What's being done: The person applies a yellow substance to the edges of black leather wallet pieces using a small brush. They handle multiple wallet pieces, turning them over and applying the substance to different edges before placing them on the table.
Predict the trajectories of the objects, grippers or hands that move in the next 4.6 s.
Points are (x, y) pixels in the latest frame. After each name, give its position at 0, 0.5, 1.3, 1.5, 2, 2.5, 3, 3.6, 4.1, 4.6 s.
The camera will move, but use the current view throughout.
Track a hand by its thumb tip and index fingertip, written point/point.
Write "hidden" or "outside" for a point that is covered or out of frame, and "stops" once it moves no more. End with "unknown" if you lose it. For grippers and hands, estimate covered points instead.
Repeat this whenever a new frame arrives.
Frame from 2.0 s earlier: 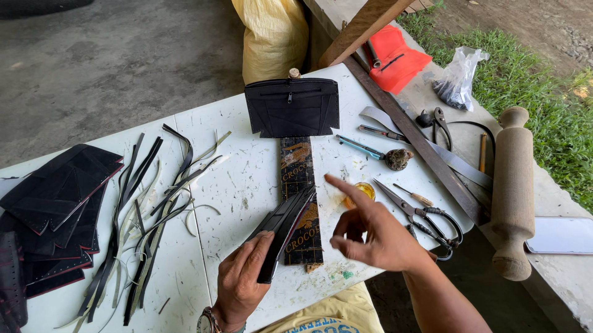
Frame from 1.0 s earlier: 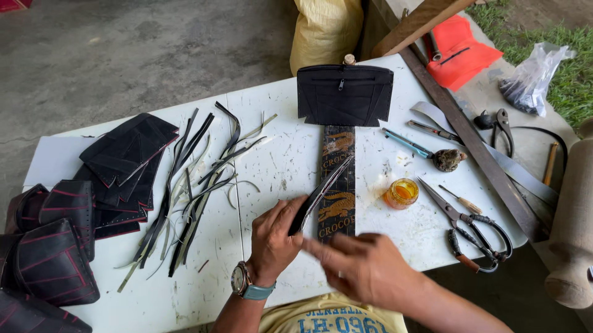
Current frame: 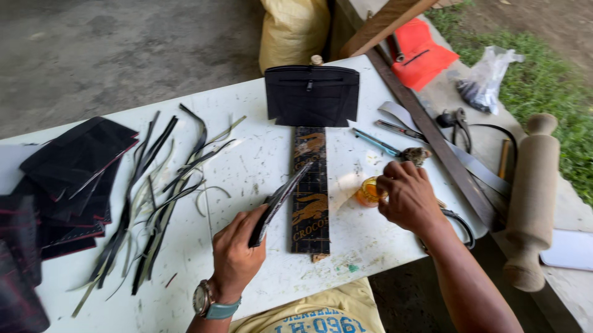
stack of black leather wallet pieces: (278, 201) (279, 204) (282, 200) (283, 201) (274, 211) (275, 210) (278, 214) (281, 215) (286, 208) (286, 208)
left hand: (261, 224)/(262, 204) (266, 226)/(265, 203) (274, 223)/(267, 201) (269, 221)/(269, 204) (264, 234)/(266, 214) (267, 236)/(261, 211) (262, 243)/(269, 217) (276, 240)/(273, 217) (271, 235)/(273, 213) (269, 234)/(272, 212)
right hand: (381, 199)/(380, 191) (299, 281)/(273, 229) (296, 276)/(271, 247) (308, 241)/(287, 208) (334, 202)/(326, 170) (370, 207)/(370, 181) (389, 222)/(385, 196) (338, 226)/(322, 192) (325, 248)/(297, 229) (316, 249)/(289, 226)

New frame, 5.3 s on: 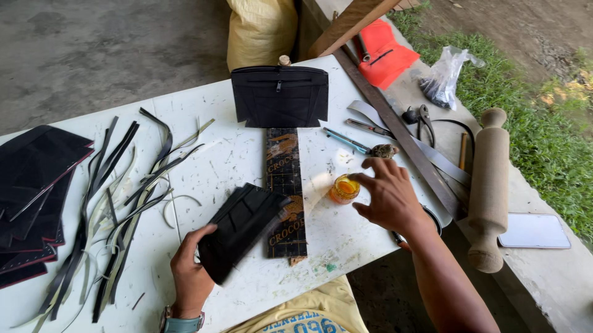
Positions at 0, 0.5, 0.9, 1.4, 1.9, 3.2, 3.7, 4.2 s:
stack of black leather wallet pieces: (241, 229) (238, 181) (263, 218) (263, 229) (262, 229) (236, 229) (255, 230) (267, 224)
left hand: (220, 244)/(212, 223) (224, 214)/(211, 184) (251, 225)/(252, 198) (253, 239)/(257, 213) (251, 238)/(255, 214) (224, 250)/(228, 216) (243, 240)/(245, 208) (255, 235)/(258, 205)
right hand: (355, 205)/(347, 174) (362, 215)/(349, 185) (366, 219)/(358, 192) (347, 230)/(327, 172) (329, 228)/(316, 183) (359, 205)/(350, 183) (351, 205)/(348, 187) (320, 239)/(300, 196)

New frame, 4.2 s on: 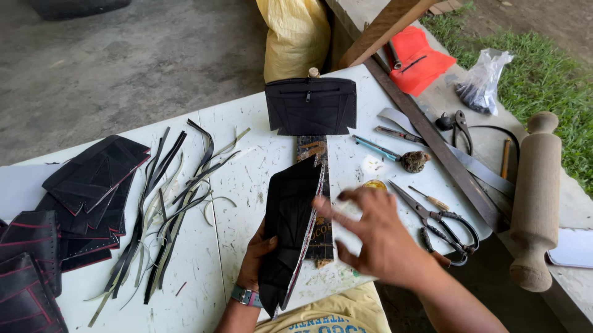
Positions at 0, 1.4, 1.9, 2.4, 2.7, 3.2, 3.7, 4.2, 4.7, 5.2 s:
stack of black leather wallet pieces: (290, 229) (271, 214) (291, 204) (281, 203) (279, 207) (285, 204) (286, 202) (289, 215) (290, 234) (226, 210)
left hand: (278, 239)/(282, 211) (261, 231)/(268, 206) (281, 220)/(287, 198) (270, 223)/(281, 199) (270, 223)/(277, 203) (275, 220)/(280, 199) (277, 217)/(281, 195) (277, 231)/(280, 204) (278, 243)/(284, 212) (225, 245)/(232, 219)
right hand: (337, 246)/(316, 203) (385, 231)/(379, 205) (330, 290)/(304, 246) (366, 241)/(358, 218) (383, 213)/(379, 196) (355, 270)/(337, 218) (318, 313)/(290, 283) (325, 266)/(301, 242) (336, 240)/(313, 217) (373, 220)/(366, 190)

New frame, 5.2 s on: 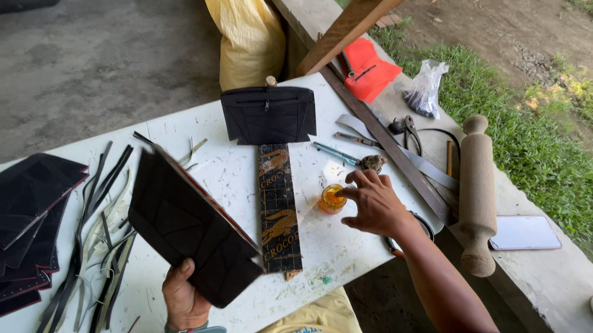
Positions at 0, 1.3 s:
stack of black leather wallet pieces: (190, 225) (243, 204)
left hand: (190, 263)/(197, 234) (238, 229)/(240, 217)
right hand: (343, 224)/(335, 194) (310, 254)/(295, 202)

